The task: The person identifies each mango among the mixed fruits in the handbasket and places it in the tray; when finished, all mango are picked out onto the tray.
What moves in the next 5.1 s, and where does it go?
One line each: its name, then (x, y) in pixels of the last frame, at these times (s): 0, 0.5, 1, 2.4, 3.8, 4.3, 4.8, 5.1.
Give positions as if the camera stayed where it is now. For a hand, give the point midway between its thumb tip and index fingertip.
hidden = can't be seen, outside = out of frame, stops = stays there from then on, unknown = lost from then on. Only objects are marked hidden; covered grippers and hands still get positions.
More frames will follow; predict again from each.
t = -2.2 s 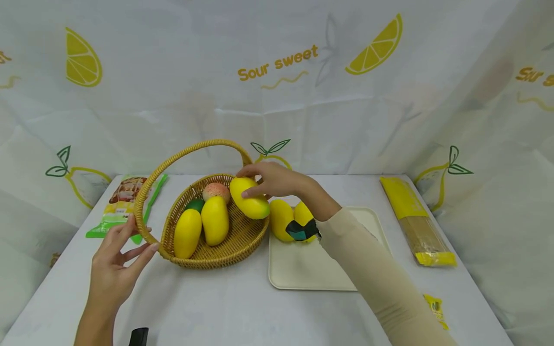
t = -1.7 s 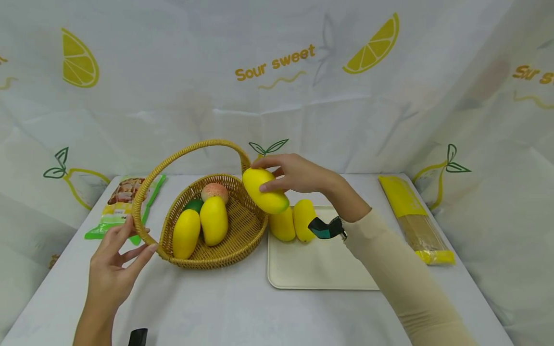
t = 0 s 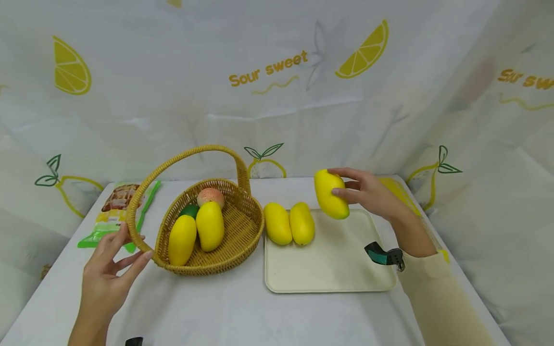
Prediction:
yellow mango: (331, 194) (330, 207) (326, 214) (326, 221) (332, 221) stops
right hand: (337, 181) (336, 196) (332, 204) (332, 213) (339, 209) (337, 199) (329, 188) (314, 185)

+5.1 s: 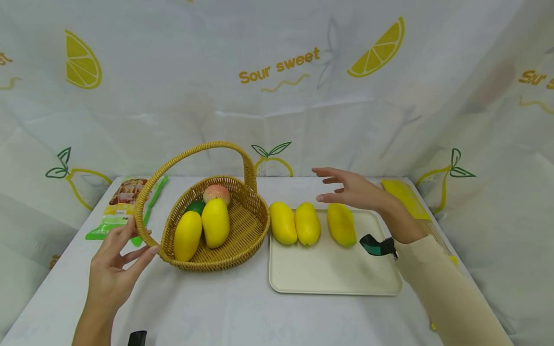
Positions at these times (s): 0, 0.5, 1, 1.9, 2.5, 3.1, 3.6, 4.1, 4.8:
right hand: (321, 185) (286, 193) (255, 204) (224, 198) (221, 199) (217, 202) (215, 208) (220, 212) (225, 210)

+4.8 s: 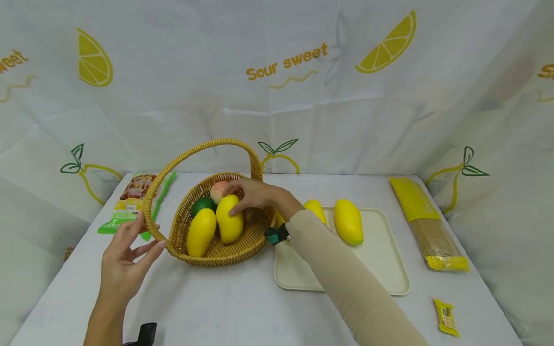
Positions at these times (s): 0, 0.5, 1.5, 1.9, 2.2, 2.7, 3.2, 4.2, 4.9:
yellow mango: (229, 218) (236, 212) (237, 210) (240, 209) (246, 208) (264, 204) (289, 197) (343, 188) (372, 197)
right hand: (231, 206) (233, 203) (231, 194) (232, 192) (238, 190) (258, 189) (287, 184) (344, 176) (372, 183)

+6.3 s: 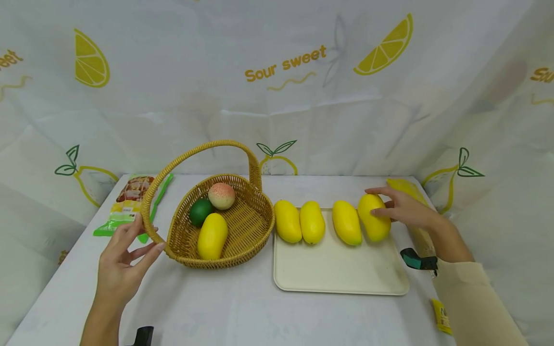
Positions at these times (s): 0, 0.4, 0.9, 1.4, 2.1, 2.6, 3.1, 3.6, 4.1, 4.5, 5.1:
yellow mango: (374, 217) (369, 222) (366, 224) (366, 225) (368, 225) stops
right hand: (374, 202) (372, 207) (368, 210) (369, 212) (371, 211) (371, 211) (372, 208) (370, 200) (355, 191) (337, 184) (311, 187)

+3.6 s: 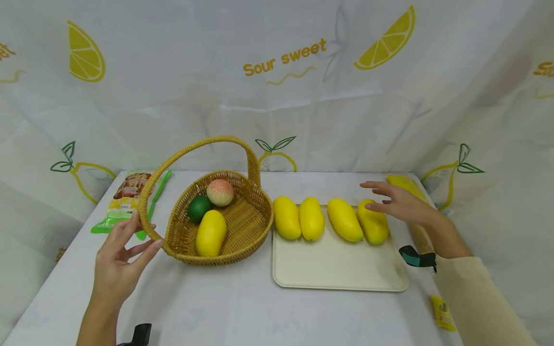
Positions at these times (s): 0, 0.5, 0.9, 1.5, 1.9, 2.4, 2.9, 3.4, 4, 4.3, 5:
right hand: (370, 196) (355, 187) (337, 181) (311, 184) (292, 189) (272, 195) (250, 203) (231, 216) (215, 222) (211, 222) (207, 221)

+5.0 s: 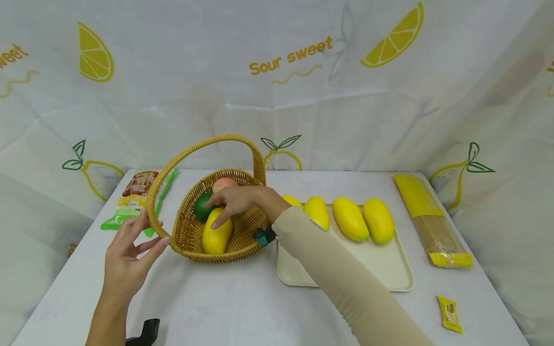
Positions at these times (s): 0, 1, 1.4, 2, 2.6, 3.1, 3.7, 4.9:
yellow mango: (216, 232) (218, 231) (220, 230) (221, 227) (223, 223) (225, 217) (231, 214) (285, 209)
right hand: (213, 219) (214, 224) (215, 224) (215, 218) (216, 214) (218, 208) (224, 201) (279, 193)

